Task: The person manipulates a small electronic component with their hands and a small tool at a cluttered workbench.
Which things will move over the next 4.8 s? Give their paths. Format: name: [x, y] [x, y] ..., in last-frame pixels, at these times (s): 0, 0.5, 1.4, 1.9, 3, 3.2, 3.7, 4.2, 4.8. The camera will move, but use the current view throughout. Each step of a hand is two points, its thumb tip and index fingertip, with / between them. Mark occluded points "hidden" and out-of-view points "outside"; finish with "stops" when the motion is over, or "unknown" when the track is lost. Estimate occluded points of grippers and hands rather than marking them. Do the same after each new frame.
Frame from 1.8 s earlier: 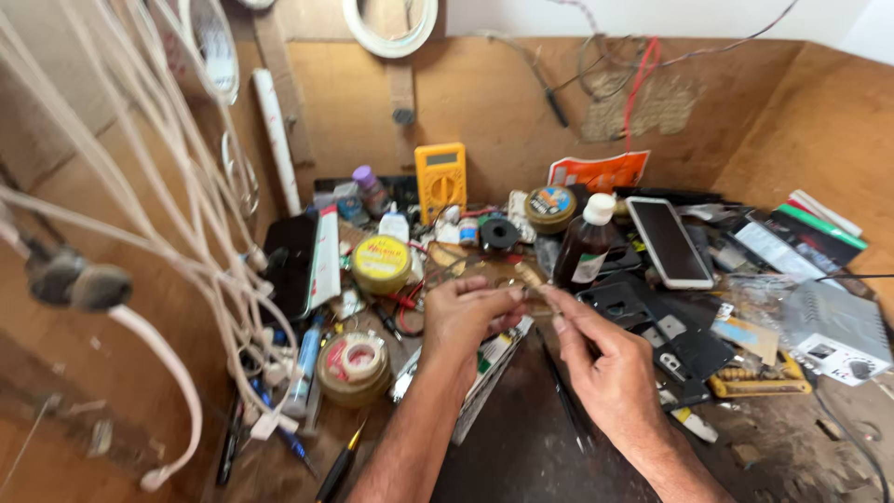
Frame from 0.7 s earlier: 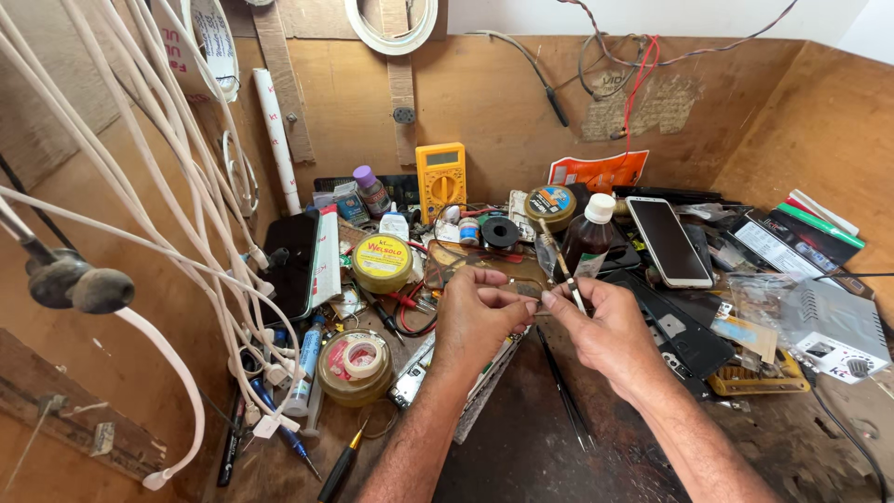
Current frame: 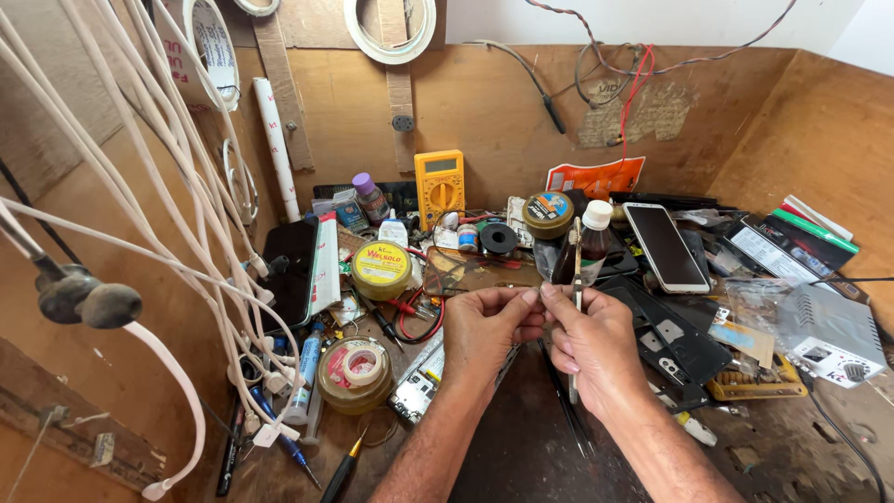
worn toothbrush-style cleaning brush: [577, 296] [572, 299] [559, 295] [559, 293] [552, 274] [554, 281] [554, 282] [540, 277] [538, 290]
tiny electronic component: [538, 291] [531, 294] [520, 287] [519, 284] [521, 285] [524, 283] [522, 284] [511, 281] [514, 284]
left hand: [531, 291]/[538, 294] [523, 290]/[531, 296] [512, 286]/[484, 267] [510, 283]/[480, 263] [509, 286]/[487, 252] [517, 285]/[519, 276] [516, 288]/[522, 283] [502, 284]/[509, 280] [504, 287]/[512, 284]
right hand: [553, 288]/[548, 302] [543, 297]/[544, 308] [531, 285]/[527, 296] [530, 284]/[528, 294] [531, 275]/[529, 290] [530, 271]/[530, 290] [530, 270]/[530, 292] [551, 292]/[549, 317] [543, 308]/[535, 281]

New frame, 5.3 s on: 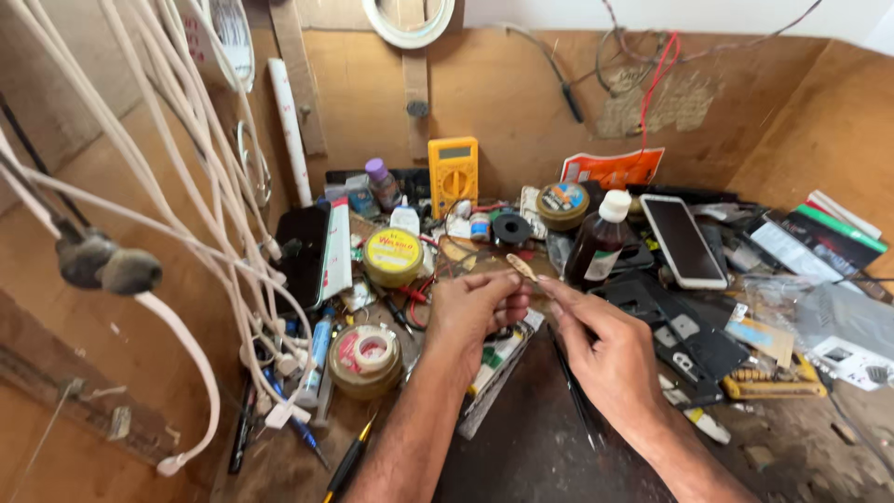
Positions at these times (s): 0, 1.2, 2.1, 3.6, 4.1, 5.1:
worn toothbrush-style cleaning brush: [546, 293] [556, 288] [552, 300] [556, 299] [604, 307] [616, 376]
tiny electronic component: [521, 278] [530, 278] [527, 285] [530, 287] [535, 282] [575, 269]
left hand: [513, 277]/[520, 278] [518, 281]/[525, 280] [518, 281]/[527, 282] [520, 287]/[527, 287] [528, 285]/[533, 291] [552, 301]/[568, 261]
right hand: [557, 305]/[550, 278] [563, 307]/[555, 278] [561, 312]/[553, 283] [562, 312]/[554, 285] [607, 318]/[613, 304] [599, 264]/[581, 282]

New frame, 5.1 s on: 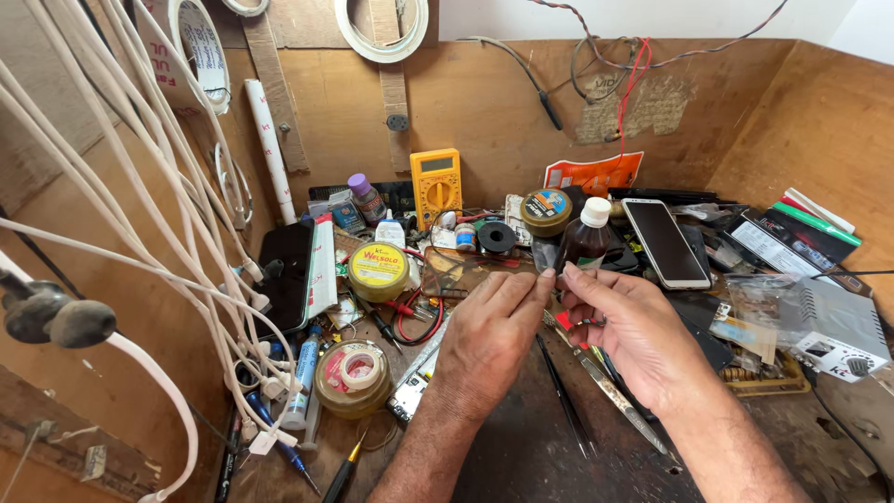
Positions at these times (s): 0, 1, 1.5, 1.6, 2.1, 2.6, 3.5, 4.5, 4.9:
worn toothbrush-style cleaning brush: [609, 387] [609, 387] [609, 387] [609, 387] [609, 387] [582, 356] [522, 285] [525, 289] [523, 294]
tiny electronic component: [557, 275] [549, 285] [541, 287] [540, 288] [524, 286] [504, 282] [493, 277] [505, 273] [501, 283]
left hand: [535, 309]/[549, 269] [522, 283]/[508, 250] [527, 287]/[508, 255] [528, 286]/[507, 255] [512, 286]/[480, 255] [493, 284]/[455, 262] [485, 279]/[448, 259] [488, 281]/[429, 251] [491, 283]/[431, 249]
right hand: [581, 269]/[565, 288] [557, 281]/[551, 290] [549, 285]/[544, 293] [547, 286]/[545, 293] [554, 283]/[554, 284] [579, 361]/[602, 363] [534, 311]/[526, 270] [536, 315]/[526, 279] [534, 317]/[527, 282]

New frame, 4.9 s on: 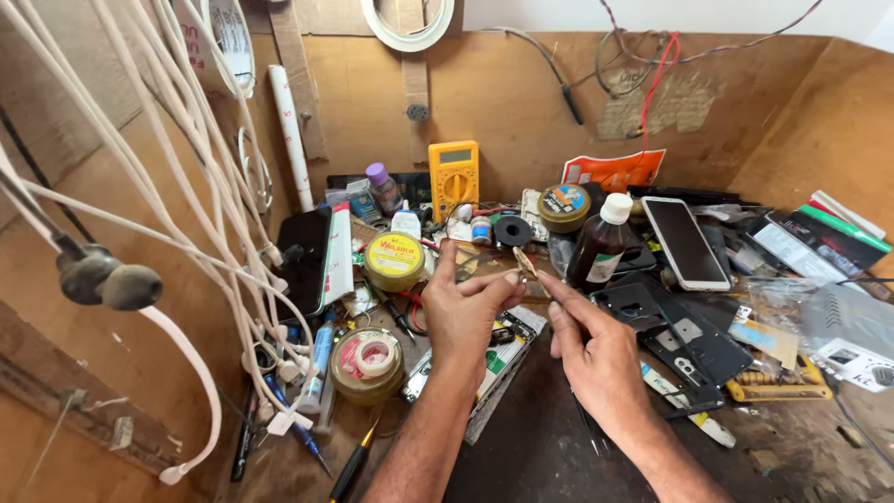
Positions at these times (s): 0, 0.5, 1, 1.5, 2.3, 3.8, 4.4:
worn toothbrush-style cleaning brush: [543, 286] [570, 283] [558, 287] [557, 286] [556, 286] [558, 289] [560, 293]
left hand: [510, 275]/[450, 240] [513, 272]/[451, 238] [515, 270]/[455, 234] [515, 274]/[457, 239] [513, 275]/[456, 242] [515, 275]/[461, 241] [521, 274]/[468, 233]
right hand: [552, 310]/[545, 275] [568, 302]/[564, 263] [562, 313]/[553, 276] stops

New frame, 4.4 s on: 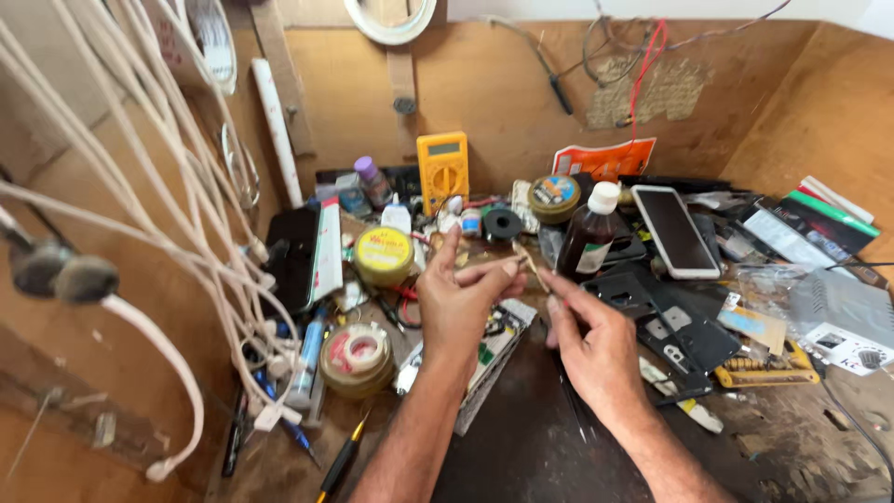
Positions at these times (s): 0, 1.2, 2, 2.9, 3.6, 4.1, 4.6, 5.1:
worn toothbrush-style cleaning brush: [545, 286] [579, 273] [583, 284] [584, 305] hidden hidden hidden hidden
tiny electronic component: [520, 263] [540, 286] [540, 282] [529, 282] [541, 287] [541, 288] [551, 293] [547, 300]
left hand: [506, 269]/[453, 229] [526, 286]/[470, 222] [526, 282]/[480, 243] [514, 281]/[468, 227] [527, 287]/[484, 226] [527, 287]/[486, 227] [485, 296]/[480, 294] [487, 347]/[474, 326]
right hand: [549, 306]/[542, 272] [554, 286]/[548, 298] [552, 283]/[549, 291] [584, 305]/[589, 299] [551, 291]/[553, 294] [549, 292]/[548, 297] [557, 296]/[551, 304] [550, 303]/[546, 311]

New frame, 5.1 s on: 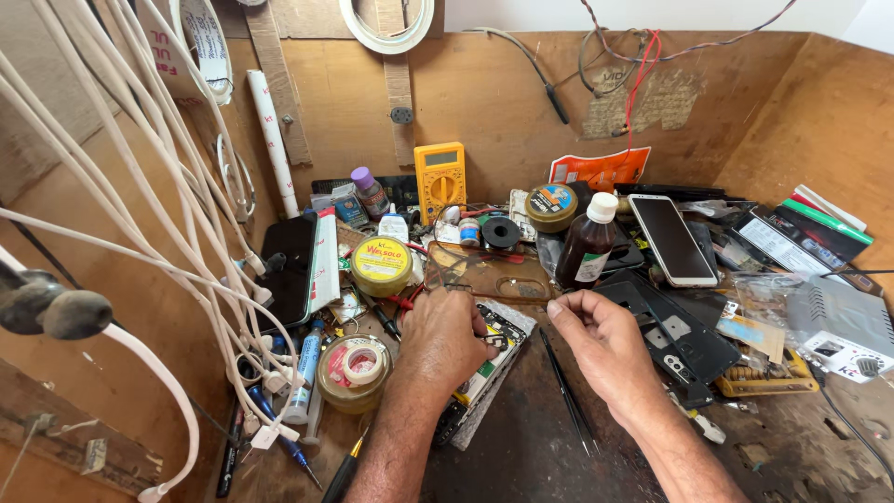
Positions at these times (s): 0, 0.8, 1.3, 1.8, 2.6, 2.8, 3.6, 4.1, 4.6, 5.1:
tiny electronic component: [549, 306] [540, 277] [524, 270] [524, 273] [522, 276] [522, 276] [520, 277] hidden hidden hidden
small black phone circuit module: [493, 340] [506, 287] [520, 280] [522, 287] stops
left hand: [489, 355]/[475, 333] [510, 279]/[501, 269] [506, 278]/[510, 261] [510, 282]/[515, 268] [510, 283]/[515, 267] [509, 284]/[514, 268] [509, 285]/[512, 268] [505, 279]/[507, 263] stops
right hand: [552, 309]/[548, 318] [547, 277]/[538, 287] [533, 269]/[525, 279] [532, 273]/[528, 282] [529, 275]/[528, 286] [528, 276]/[529, 286] [527, 277]/[533, 286] [542, 271]/[538, 265] [535, 289]/[534, 265] [552, 283]/[552, 265]

